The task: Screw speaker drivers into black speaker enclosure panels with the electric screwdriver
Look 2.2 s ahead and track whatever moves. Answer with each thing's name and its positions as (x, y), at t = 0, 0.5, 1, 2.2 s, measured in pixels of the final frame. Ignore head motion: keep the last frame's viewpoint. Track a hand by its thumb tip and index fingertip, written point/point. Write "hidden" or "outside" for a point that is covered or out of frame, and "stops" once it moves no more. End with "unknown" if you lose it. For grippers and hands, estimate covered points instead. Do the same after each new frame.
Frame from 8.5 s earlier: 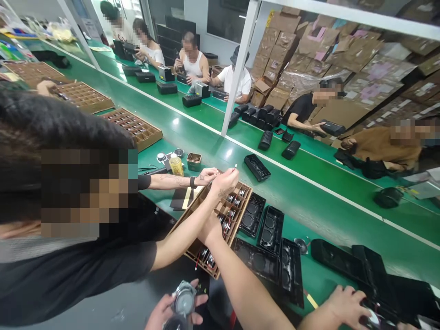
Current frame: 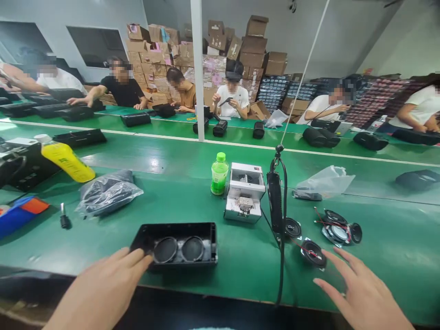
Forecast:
black speaker enclosure panel: (175, 246) (212, 244) (210, 234) (210, 234)
round speaker driver with red wire: hidden (146, 277) (196, 261) (225, 241)
left hand: (124, 273)/(148, 265) (165, 237)/(168, 244) (187, 221)/(202, 229) (186, 270)/(167, 219)
right hand: (317, 277)/(321, 251) (230, 267)/(227, 262) (204, 273)/(205, 244) (233, 250)/(224, 234)

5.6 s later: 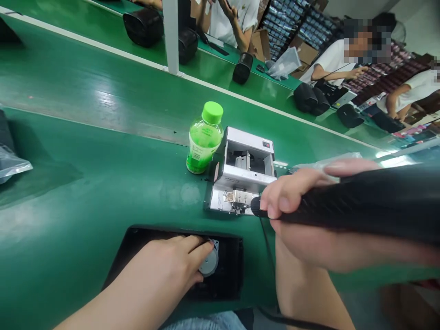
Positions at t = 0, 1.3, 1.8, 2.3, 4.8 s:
left hand: (191, 268)/(212, 249) (232, 271)/(239, 283) (232, 282)/(234, 300) (194, 270)/(207, 254) (204, 264)/(209, 253)

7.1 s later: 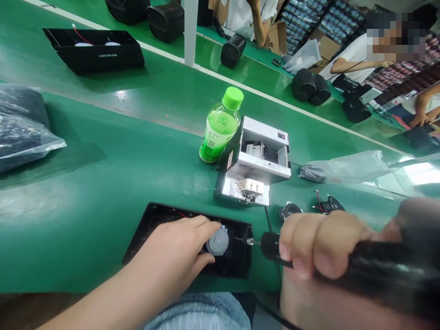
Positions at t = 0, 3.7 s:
black speaker enclosure panel: (189, 240) (208, 237)
black electric screwdriver: (357, 264) (268, 215)
round speaker driver with red wire: (217, 239) (229, 239)
left hand: (206, 252)/(220, 232) (208, 266)/(210, 263)
right hand: (417, 279)/(402, 233) (308, 238)/(260, 185)

